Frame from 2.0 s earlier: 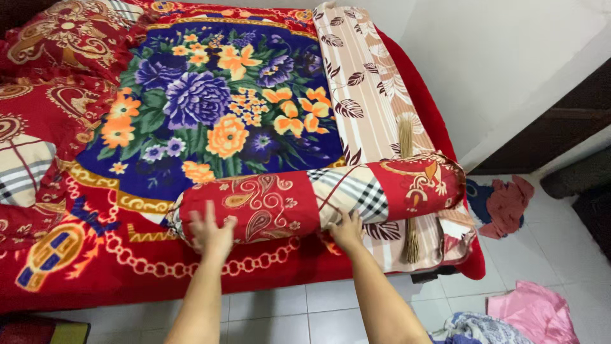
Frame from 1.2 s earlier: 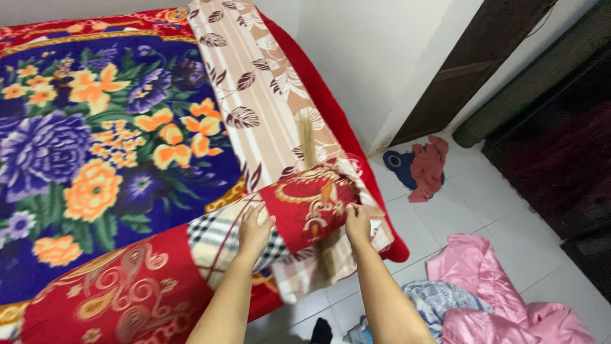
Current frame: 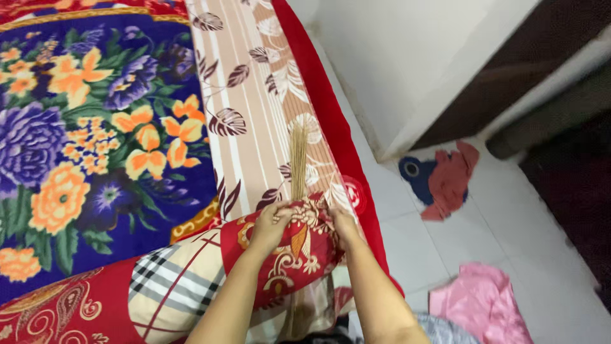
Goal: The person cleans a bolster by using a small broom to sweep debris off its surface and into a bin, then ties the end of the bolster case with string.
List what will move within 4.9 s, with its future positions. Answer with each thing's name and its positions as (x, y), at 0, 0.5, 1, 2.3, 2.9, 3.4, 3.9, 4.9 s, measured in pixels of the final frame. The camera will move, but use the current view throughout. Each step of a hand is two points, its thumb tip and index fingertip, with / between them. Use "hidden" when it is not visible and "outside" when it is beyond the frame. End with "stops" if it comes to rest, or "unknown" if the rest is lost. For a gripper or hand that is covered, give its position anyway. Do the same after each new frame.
red patterned bolster: (153, 291) (161, 304) (190, 299) (218, 291) (221, 288) (206, 284) (198, 282) (203, 276)
left hand: (290, 214)/(287, 202) (302, 210)/(294, 200) (306, 219)/(297, 208) (339, 225)/(334, 214) (346, 217)/(330, 211) (333, 224)/(329, 223) (330, 228)/(327, 226) (336, 219)/(332, 221)
right hand: (331, 207)/(326, 210) (328, 200)/(327, 204) (343, 171)/(338, 177) (384, 171)/(393, 176) (383, 160)/(392, 169) (371, 170)/(370, 170) (335, 225)/(328, 220) (343, 216)/(342, 214)

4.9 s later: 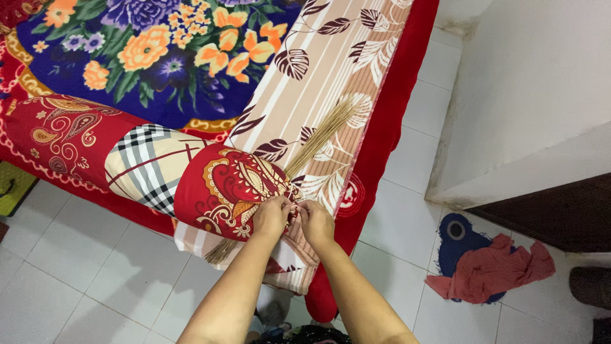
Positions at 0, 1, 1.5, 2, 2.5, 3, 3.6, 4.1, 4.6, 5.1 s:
left hand: (291, 206)/(288, 205) (273, 196)/(266, 197) (262, 181)/(260, 189) (276, 216)/(279, 195) (286, 192)/(289, 192) (290, 212)/(292, 206) (288, 212)/(285, 209) (286, 212)/(285, 211) (284, 218)/(287, 211) (285, 216)/(288, 214)
right hand: (300, 209)/(301, 207) (317, 225)/(320, 224) (352, 219)/(350, 230) (341, 219)/(342, 225) (351, 210)/(357, 218) (315, 165)/(314, 166) (293, 214)/(294, 207) (291, 213)/(292, 212) (294, 213)/(294, 211) (297, 215)/(295, 212)

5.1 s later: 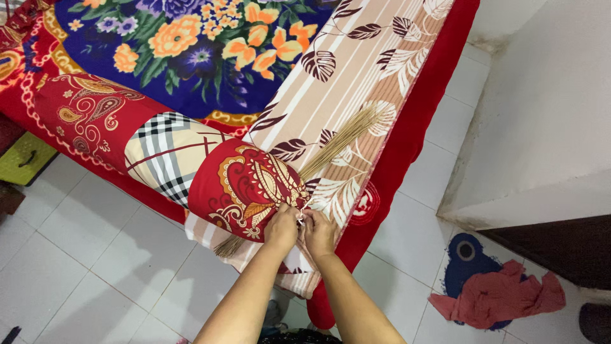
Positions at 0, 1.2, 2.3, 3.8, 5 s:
red patterned bolster: (159, 151) (160, 149) (157, 150) (151, 145) (206, 133)
left hand: (294, 217)/(297, 216) (295, 216)/(297, 214) (293, 218)/(294, 213) (179, 187)/(180, 199) (124, 158)/(117, 147)
right hand: (306, 218)/(304, 214) (302, 214)/(298, 218) (310, 217)/(308, 213) (265, 174)/(276, 160) (245, 154)/(269, 125)

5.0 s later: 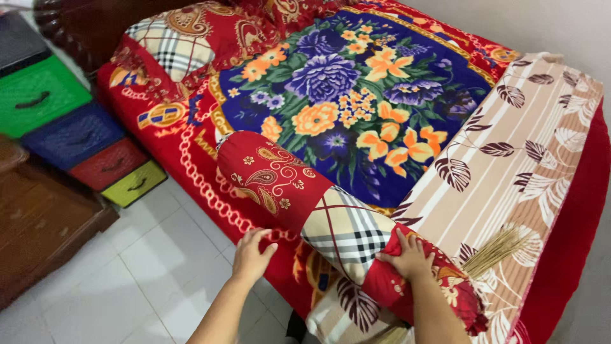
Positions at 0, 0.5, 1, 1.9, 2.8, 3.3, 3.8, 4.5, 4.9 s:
red patterned bolster: (334, 225) (330, 214) (331, 185) (347, 161) (354, 135) (347, 59) (334, 71) stops
left hand: (276, 246)/(268, 231) (292, 239)/(299, 197) (310, 190)/(315, 165) (282, 178)/(298, 144) (299, 128)/(309, 121) (296, 59)/(304, 52) (288, 88)/(299, 67) (290, 88)/(292, 69) (284, 102)/(285, 83)
right hand: (376, 257)/(399, 229) (381, 257)/(393, 223) (376, 213)/(392, 205) (348, 230)/(379, 210) (385, 193)/(397, 183) (371, 113)/(383, 100) (342, 119)/(361, 106) (349, 125)/(355, 127) (364, 149)/(372, 150)

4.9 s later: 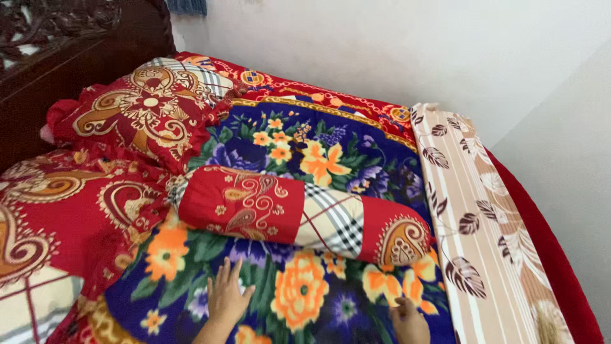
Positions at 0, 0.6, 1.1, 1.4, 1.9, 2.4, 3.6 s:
small straw broom: (552, 327) (552, 327) (552, 327) (552, 327) outside outside outside
left hand: (253, 291)/(238, 260) outside outside outside outside outside outside
right hand: (389, 304)/(396, 297) outside outside outside outside outside outside

